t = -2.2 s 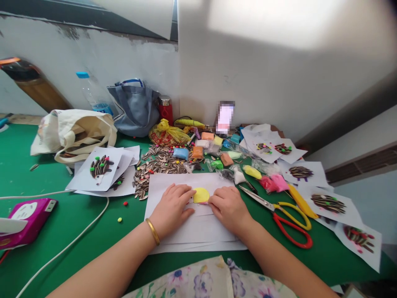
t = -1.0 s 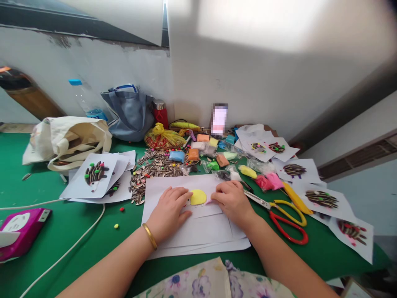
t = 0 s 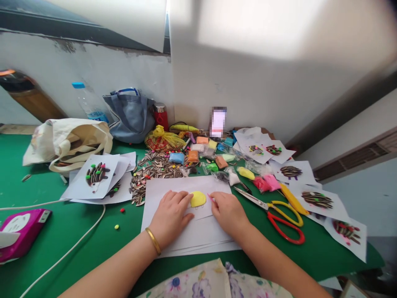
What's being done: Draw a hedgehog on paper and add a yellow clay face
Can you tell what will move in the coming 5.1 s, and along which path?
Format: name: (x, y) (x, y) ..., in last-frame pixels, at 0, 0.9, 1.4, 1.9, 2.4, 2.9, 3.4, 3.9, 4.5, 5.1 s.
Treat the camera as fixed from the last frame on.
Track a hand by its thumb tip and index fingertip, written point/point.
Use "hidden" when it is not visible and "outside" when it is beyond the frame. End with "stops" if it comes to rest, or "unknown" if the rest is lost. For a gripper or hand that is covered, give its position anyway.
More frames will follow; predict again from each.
pink sculpting tool: (210, 196) (208, 203) (204, 197) (199, 191) hidden hidden hidden (224, 197) (231, 197) (239, 198)
left hand: (191, 213)/(195, 197) (189, 213)/(194, 196) (189, 213)/(194, 197) (188, 213)/(195, 195) (188, 213)/(191, 186) (187, 214)/(193, 186) (187, 213)/(192, 186) (185, 209)/(190, 187) (176, 194)/(183, 186) (178, 196)/(186, 189)
right hand: (213, 202)/(208, 200) (212, 197)/(210, 201) (211, 193)/(210, 197) (202, 191)/(203, 193) (198, 191)/(199, 192) (202, 199)/(198, 201) (201, 202)/(193, 201) (230, 194)/(224, 191) (213, 207)/(207, 201) (216, 205)/(202, 202)

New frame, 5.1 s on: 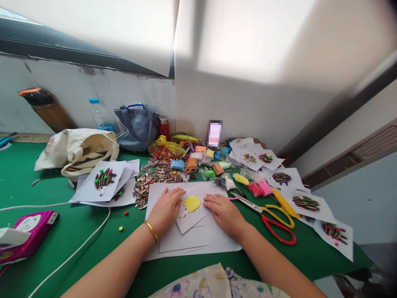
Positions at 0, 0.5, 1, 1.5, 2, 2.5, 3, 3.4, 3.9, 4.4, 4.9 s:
small paper card with yellow clay hedgehog: (192, 209) (191, 209) (192, 210) (192, 209) (192, 213) (192, 211) (191, 207) (194, 219) stops
small plastic bag of black clay: (219, 182) (219, 182) (219, 182) (219, 182) (219, 182) (219, 182) (219, 181) (219, 181) (196, 201) (198, 204) (199, 210)
large white paper sheet: (196, 233) (196, 233) (196, 233) (196, 231) (200, 232) (204, 229) (203, 223) stops
left hand: (179, 200)/(187, 193) (179, 201)/(187, 194) (180, 202)/(187, 195) (181, 203)/(188, 195) (181, 200)/(188, 195) (183, 203)/(191, 195) (183, 203)/(188, 192) (185, 202)/(188, 191) (189, 204)/(189, 199) (190, 206)/(194, 200) (193, 212)/(195, 209)
right hand: (214, 209)/(202, 205) (214, 207)/(201, 202) (213, 206)/(204, 201) (209, 211)/(204, 199) (211, 209)/(205, 199) (209, 210)/(205, 196) (215, 187)/(210, 180) (219, 182)/(218, 181) (198, 204)/(194, 201) (198, 207)/(194, 204) (200, 213)/(195, 209)

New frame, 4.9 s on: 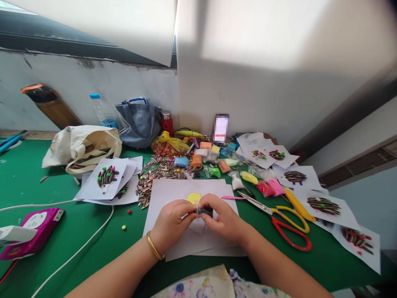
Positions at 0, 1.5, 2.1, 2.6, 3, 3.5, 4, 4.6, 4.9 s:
small plastic bag of black clay: (204, 211) (208, 208) (208, 210) (206, 208) (206, 208) (207, 203) (205, 204) (221, 187) (227, 180)
small piece of black clay: hidden hidden hidden hidden hidden (186, 196) (194, 202) (190, 199) (200, 196)
left hand: (197, 213)/(199, 210) (197, 212)/(198, 210) (198, 212)/(197, 213) (195, 205)/(195, 215) (198, 212)/(197, 213) (187, 199)/(190, 200) (194, 205)/(197, 208) (193, 202)/(190, 203) (197, 208)/(197, 218)
right hand: (205, 215)/(200, 211) (204, 210)/(205, 210) (203, 211)/(203, 212) (203, 208)/(205, 207) (201, 210)/(202, 209) (207, 201)/(207, 201) (207, 202)/(205, 201) (217, 194)/(210, 184) (198, 215)/(192, 208)

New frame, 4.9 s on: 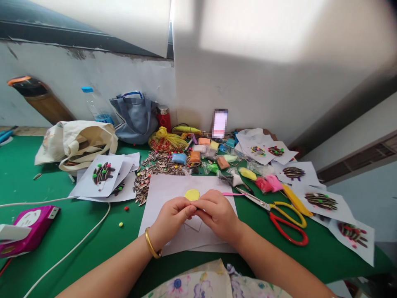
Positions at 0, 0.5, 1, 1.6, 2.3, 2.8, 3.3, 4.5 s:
small piece of black clay: (198, 193) (212, 189) (204, 191) (204, 194) (207, 189) (202, 182) (204, 188) hidden
left hand: (194, 205)/(195, 214) (192, 222)/(200, 189) (194, 225)/(197, 188) stops
right hand: (195, 212)/(189, 205) (211, 190)/(208, 190) (208, 194)/(203, 192) (212, 198)/(204, 193) (211, 193)/(205, 187) (208, 189)/(201, 184) (207, 190)/(204, 189) (206, 192)/(202, 192)

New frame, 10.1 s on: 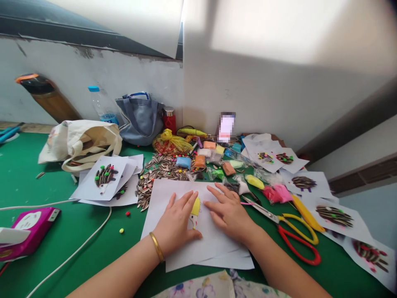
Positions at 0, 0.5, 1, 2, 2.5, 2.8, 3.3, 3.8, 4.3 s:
right hand: (212, 210)/(203, 200) (211, 209)/(206, 193) (210, 211)/(205, 196) (207, 214)/(204, 197) (207, 216)/(202, 201) (208, 215)/(203, 201) (213, 210)/(207, 196) stops

